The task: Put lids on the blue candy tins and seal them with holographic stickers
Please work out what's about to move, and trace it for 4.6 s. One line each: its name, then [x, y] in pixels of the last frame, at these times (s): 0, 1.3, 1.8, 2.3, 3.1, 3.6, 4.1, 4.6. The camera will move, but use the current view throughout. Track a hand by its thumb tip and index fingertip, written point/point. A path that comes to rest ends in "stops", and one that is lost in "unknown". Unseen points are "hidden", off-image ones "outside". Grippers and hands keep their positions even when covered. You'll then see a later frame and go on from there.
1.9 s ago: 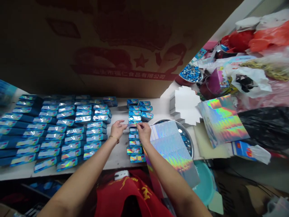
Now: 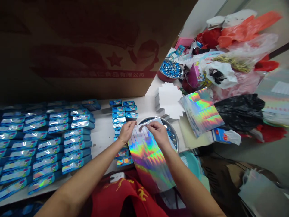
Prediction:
holographic sticker strip: [142, 126] [116, 121] hidden hidden hidden hidden hidden hidden
holographic sticker strip: hidden hidden hidden [147, 127] [122, 123] [114, 115] [115, 117] hidden
left hand: [135, 123]/[138, 123] [113, 121]/[111, 119] [139, 127]/[137, 123] [143, 127]/[141, 125] [120, 124]/[118, 120] [111, 115]/[110, 112] [112, 118]/[114, 114] [138, 127]/[137, 123]
right hand: [148, 126]/[148, 129] [121, 123]/[120, 118] [152, 123]/[148, 120] [149, 128]/[148, 127] [129, 121]/[130, 122] [120, 114]/[120, 115] [120, 118]/[117, 114] [154, 121]/[150, 118]

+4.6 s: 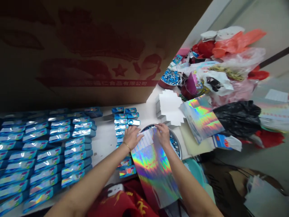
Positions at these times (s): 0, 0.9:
right hand: [157, 128]/[153, 125] [158, 129]/[157, 131]

